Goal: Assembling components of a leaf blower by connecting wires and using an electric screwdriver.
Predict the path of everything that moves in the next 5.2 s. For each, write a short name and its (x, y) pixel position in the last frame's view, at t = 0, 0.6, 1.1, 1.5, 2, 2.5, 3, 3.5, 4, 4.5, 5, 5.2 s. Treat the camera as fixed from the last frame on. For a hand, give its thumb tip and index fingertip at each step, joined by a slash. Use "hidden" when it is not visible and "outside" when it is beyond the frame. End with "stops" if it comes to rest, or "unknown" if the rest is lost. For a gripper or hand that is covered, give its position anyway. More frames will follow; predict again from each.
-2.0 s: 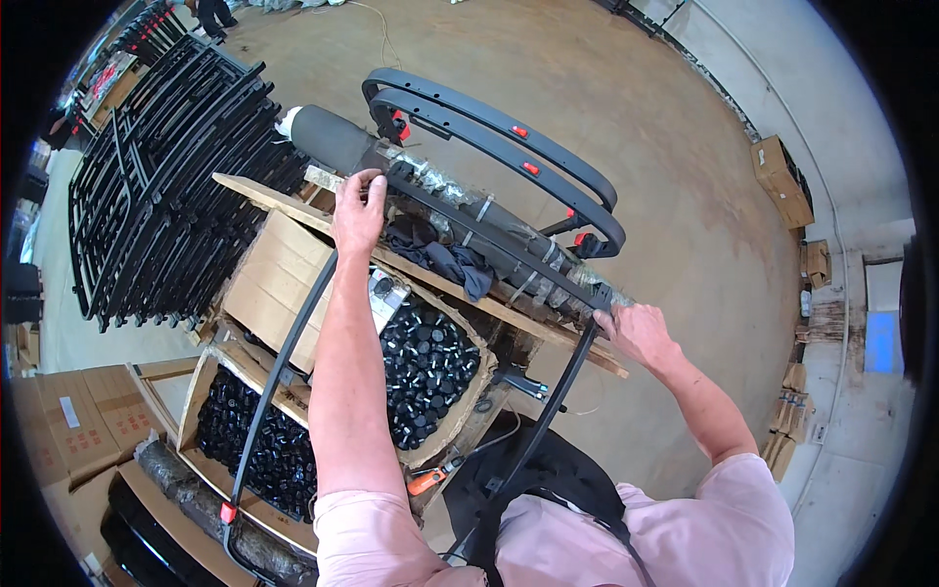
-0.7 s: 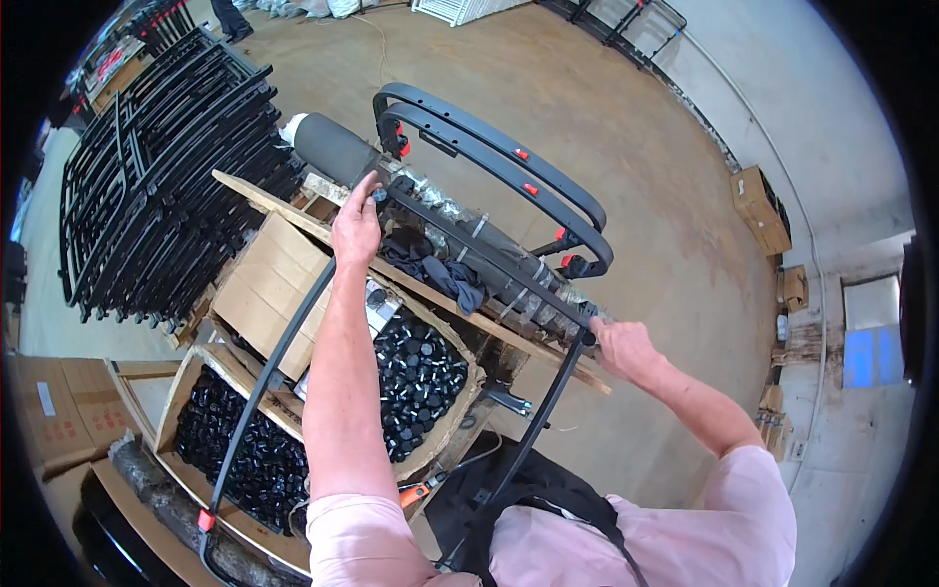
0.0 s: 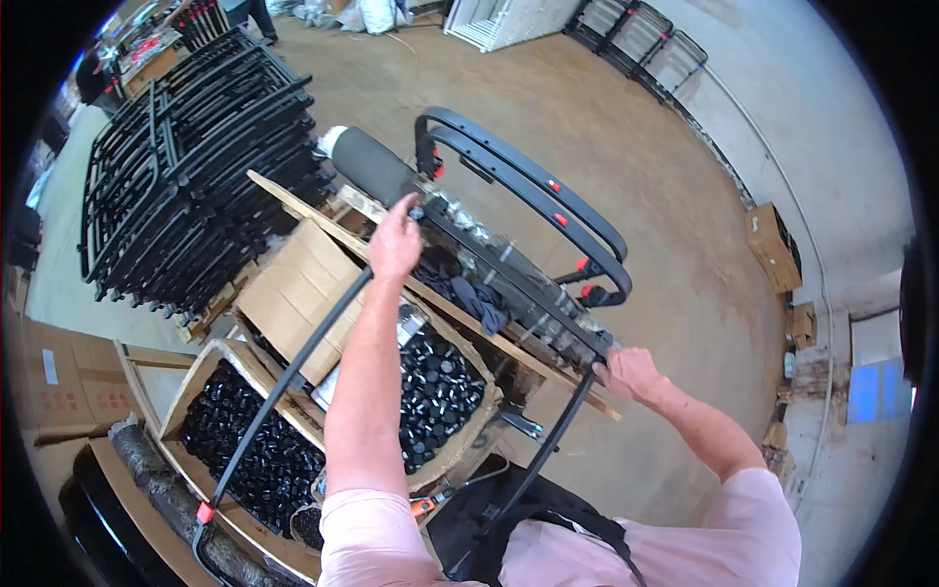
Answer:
black tubular metal frame with red clips: (317, 338) (301, 356) (292, 365) (293, 364) (294, 315) (296, 308) (277, 356) (271, 380) stops
left hand: (421, 216)/(412, 194) (423, 211)/(385, 173) (440, 210)/(415, 211) (410, 222)/(394, 214) outside/(214, 583) outside outside unknown
right hand: (599, 369)/(615, 369) (596, 365)/(614, 368) (596, 363)/(615, 367) (592, 351)/(609, 352) (590, 322)/(593, 313) (554, 427)/(570, 417) (480, 531)/(496, 513) outside unknown

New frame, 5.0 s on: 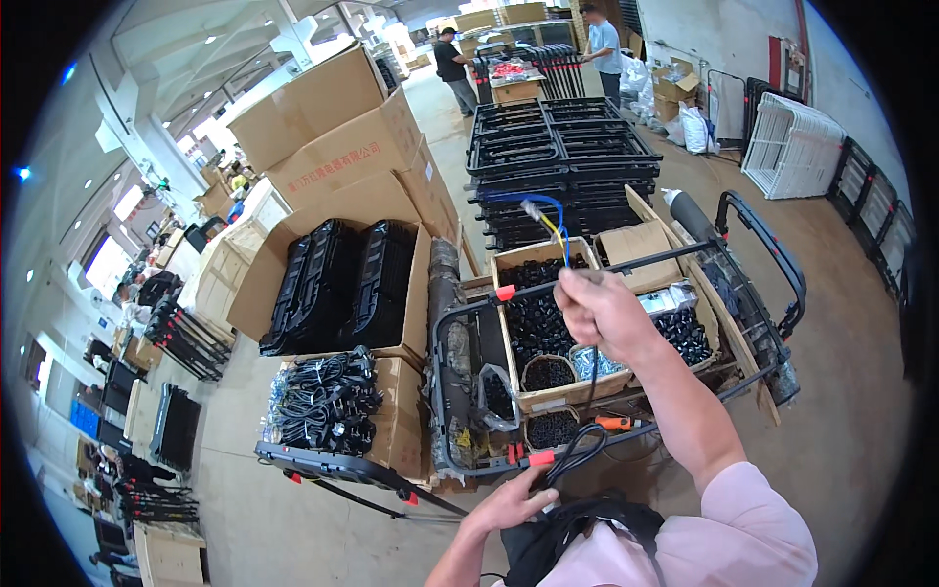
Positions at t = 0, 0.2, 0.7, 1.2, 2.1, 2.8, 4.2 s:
black power cord with colored wire ends: (581, 443) (630, 452) (623, 459) (610, 494) (538, 507) (513, 502) (496, 490)
left hand: (551, 485)/(544, 469) (472, 446)/(463, 414) (590, 459)/(602, 479) (576, 487)/(594, 475) (510, 494)/(514, 491) (499, 484)/(504, 485) (477, 503)/(479, 498)
right hand: (568, 270)/(571, 303) (594, 393)/(598, 427) (634, 477)/(634, 493) (614, 504)/(616, 508) (542, 515)/(552, 515) (511, 514)/(519, 519) (494, 493)/(498, 506)

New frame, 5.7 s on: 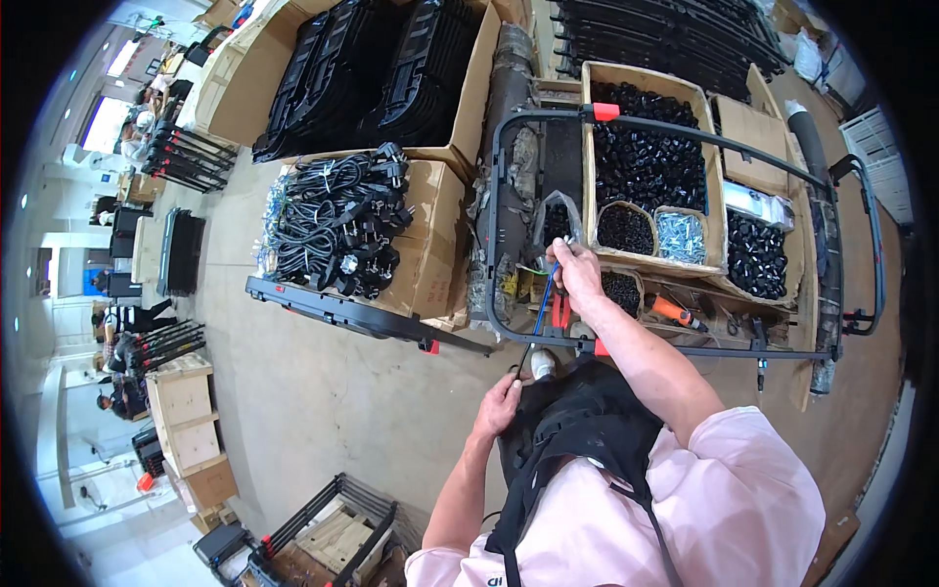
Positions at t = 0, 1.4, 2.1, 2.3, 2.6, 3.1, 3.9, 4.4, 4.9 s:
black power cord with colored wire ends: (522, 364) (538, 321) (530, 314) (532, 312) (534, 316) (537, 316) stops
left hand: (520, 386)/(525, 380) (538, 346)/(545, 349) (540, 347)/(548, 349) stops
right hand: (558, 240)/(550, 254) (546, 242)/(542, 255) (515, 263)/(521, 270) (563, 230)/(560, 231) (560, 252)/(564, 253) (562, 250)/(565, 248) (560, 254)/(565, 253) (560, 245)/(564, 240) (564, 236)/(568, 234)

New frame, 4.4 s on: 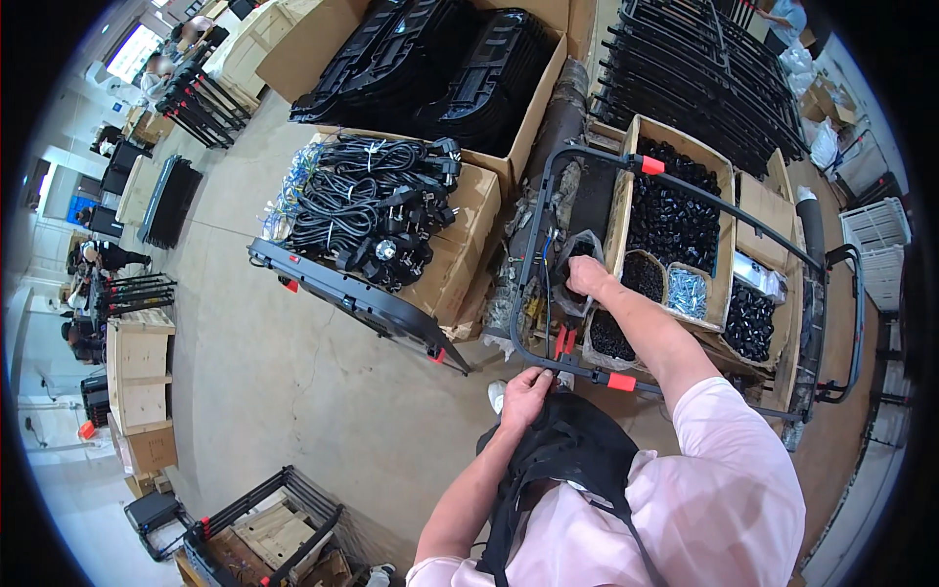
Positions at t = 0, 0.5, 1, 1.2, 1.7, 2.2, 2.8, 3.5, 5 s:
black power cord with colored wire ends: (547, 343) (549, 342) (548, 341) (547, 343) (547, 347) (551, 352) (533, 374) (534, 372) (535, 379)
small black plastic cord clip: hidden hidden (597, 304) (598, 391) (541, 369) (544, 372) (530, 376) (532, 375) (523, 390)
left hand: (548, 374)/(553, 377) (548, 371)/(555, 376) (547, 370)/(553, 375) (543, 370)/(549, 374) (540, 369)/(540, 370) (543, 373)/(545, 375) (532, 384)/(535, 377) (532, 380)/(536, 377) (523, 393)/(528, 395)
right hand: (570, 279)/(574, 275) (577, 271)/(580, 269) (597, 315)/(595, 306) (601, 395)/(595, 389) (549, 367)/(543, 369) (550, 370)/(540, 369) (543, 383)/(534, 375) (543, 379)/(540, 368) (561, 349)/(576, 330)

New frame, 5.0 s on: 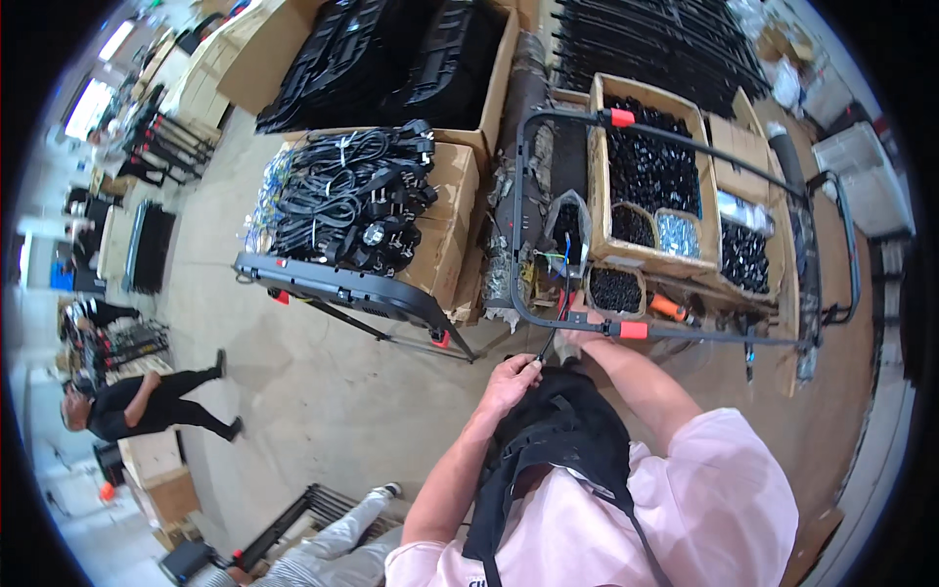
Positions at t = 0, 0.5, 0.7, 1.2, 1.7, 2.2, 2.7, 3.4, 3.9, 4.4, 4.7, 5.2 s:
black power cord with colored wire ends: (547, 348) (534, 360) (536, 367) (527, 365) (532, 370) (543, 364) (544, 355) (533, 349) (530, 353) (531, 351) (536, 347) hidden
small black plastic cord clip: (537, 361) (537, 355) (544, 347) (537, 340) hidden hidden hidden hidden hidden hidden hidden hidden
red-handled pliers: (565, 304) (565, 347) (574, 375) (563, 374) (566, 378) (562, 381) (565, 367) (553, 363) (563, 364) (563, 320) (564, 313) (568, 305)
left hand: (538, 363)/(543, 365) (538, 359)/(544, 361) (545, 351)/(551, 352) (539, 344)/(545, 349) (538, 341)/(544, 342) (556, 296)/(540, 289) (569, 290)/(551, 291) (564, 283)/(547, 287) (564, 284)/(547, 287) (554, 288)/(544, 283) (564, 292)/(553, 286) (450, 99)/(431, 82)
right hand: (566, 316)/(578, 295) (561, 367)/(564, 381) (571, 394)/(581, 370) (570, 398)/(577, 356) (569, 401)/(579, 353) (559, 402)/(570, 354) (546, 386)/(563, 349) (541, 378)/(561, 343) (562, 389)/(571, 357) (545, 324)/(556, 321) (549, 317)/(549, 320) (617, 367)/(612, 361)

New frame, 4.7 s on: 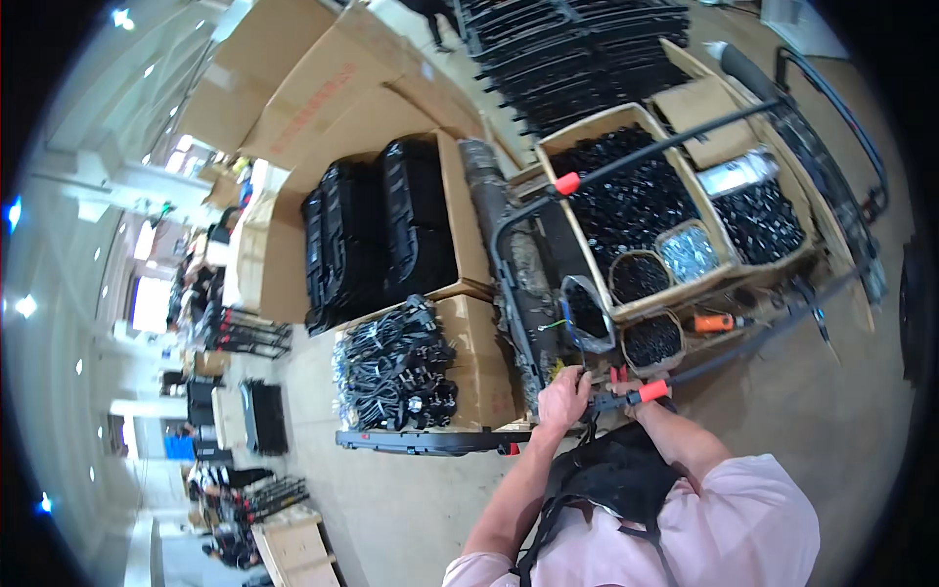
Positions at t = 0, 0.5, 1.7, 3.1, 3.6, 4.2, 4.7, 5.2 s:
black vented plastic cover: hidden (404, 217) (537, 312) stops
orange electric screwdriver: (713, 323) (713, 323) (713, 323) (707, 312) (740, 311) (745, 369) (744, 375) (741, 400)
handful of small black screws: hidden hidden hidden hidden (647, 342) (637, 345) (638, 343) (618, 355)
left hand: (588, 375)/(580, 371) (420, 261)/(398, 256) (554, 397)/(531, 383) (657, 343)/(647, 327) (653, 349)/(649, 342) (629, 328)/(637, 333) (631, 327)/(638, 331) (656, 377)/(660, 378)
right hand: (609, 381)/(611, 384) (680, 404)/(676, 398) (563, 338)/(574, 333) (696, 313)/(693, 320) (729, 311)/(725, 315) (740, 371)/(739, 373) (739, 381)/(732, 374) (725, 422)/(722, 386)

